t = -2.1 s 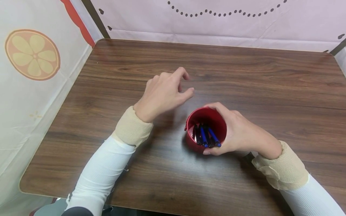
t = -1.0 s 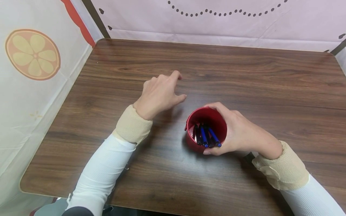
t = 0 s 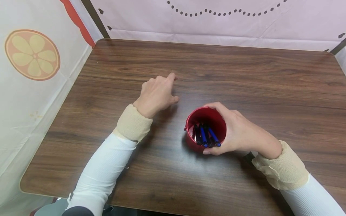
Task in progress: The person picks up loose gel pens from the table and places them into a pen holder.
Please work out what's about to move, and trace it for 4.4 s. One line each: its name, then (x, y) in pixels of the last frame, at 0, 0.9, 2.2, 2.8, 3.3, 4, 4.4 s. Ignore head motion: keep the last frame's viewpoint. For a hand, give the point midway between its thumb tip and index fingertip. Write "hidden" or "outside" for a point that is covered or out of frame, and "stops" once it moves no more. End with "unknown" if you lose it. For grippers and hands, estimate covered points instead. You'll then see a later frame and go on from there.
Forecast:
black gel pen: hidden (172, 84) (172, 91) (174, 89) (175, 88) (176, 87) (177, 86)
left hand: (169, 89) (163, 92) (158, 96) (159, 94) (160, 93) (163, 91) (167, 89)

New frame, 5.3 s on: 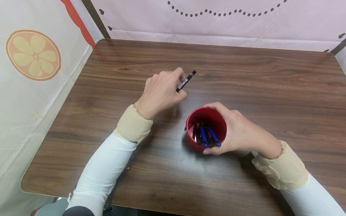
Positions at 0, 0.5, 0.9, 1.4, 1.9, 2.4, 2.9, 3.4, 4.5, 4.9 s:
black gel pen: (183, 85) (185, 82) (186, 82) (189, 81) (191, 80) (193, 80) (194, 79) (195, 80) (201, 85) (202, 88)
left hand: (172, 87) (174, 86) (176, 86) (180, 84) (183, 83) (186, 82) (187, 82) (189, 82) (196, 90) (196, 93)

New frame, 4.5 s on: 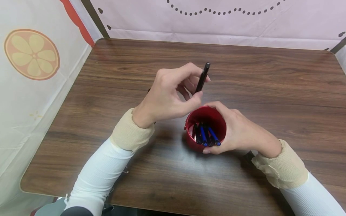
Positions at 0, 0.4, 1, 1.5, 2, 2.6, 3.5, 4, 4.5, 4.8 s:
black gel pen: (201, 84) (201, 86) (205, 98) (196, 130) stops
left hand: (195, 88) (196, 91) (200, 101) (199, 103) (195, 94) (193, 88) (190, 86) (188, 85) (186, 86) (185, 85)

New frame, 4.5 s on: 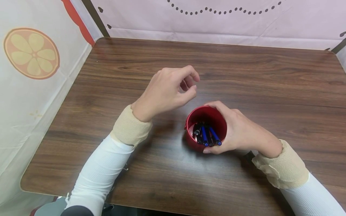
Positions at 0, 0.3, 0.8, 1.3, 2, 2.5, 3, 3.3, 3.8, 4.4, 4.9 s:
left hand: (186, 85) (185, 85) (184, 85) (183, 85) (182, 85) (179, 84) (177, 84) (176, 84) (171, 84) (169, 85) (165, 87)

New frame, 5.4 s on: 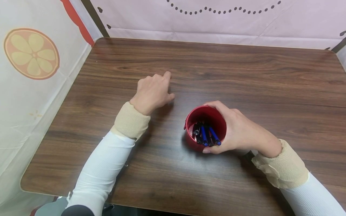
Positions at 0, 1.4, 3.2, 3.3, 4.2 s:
left hand: (162, 90) (156, 92) (155, 91) stops

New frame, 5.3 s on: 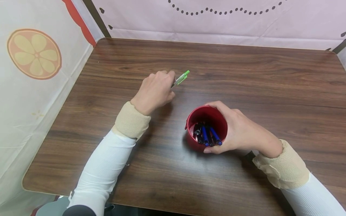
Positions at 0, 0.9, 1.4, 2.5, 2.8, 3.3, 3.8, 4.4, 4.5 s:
green gel pen: (177, 82) (179, 81) (181, 81) (183, 81) (183, 81) (185, 81) (187, 80) stops
left hand: (162, 88) (165, 86) (166, 86) (169, 86) (170, 86) (171, 85) (173, 85) (176, 86) (176, 86)

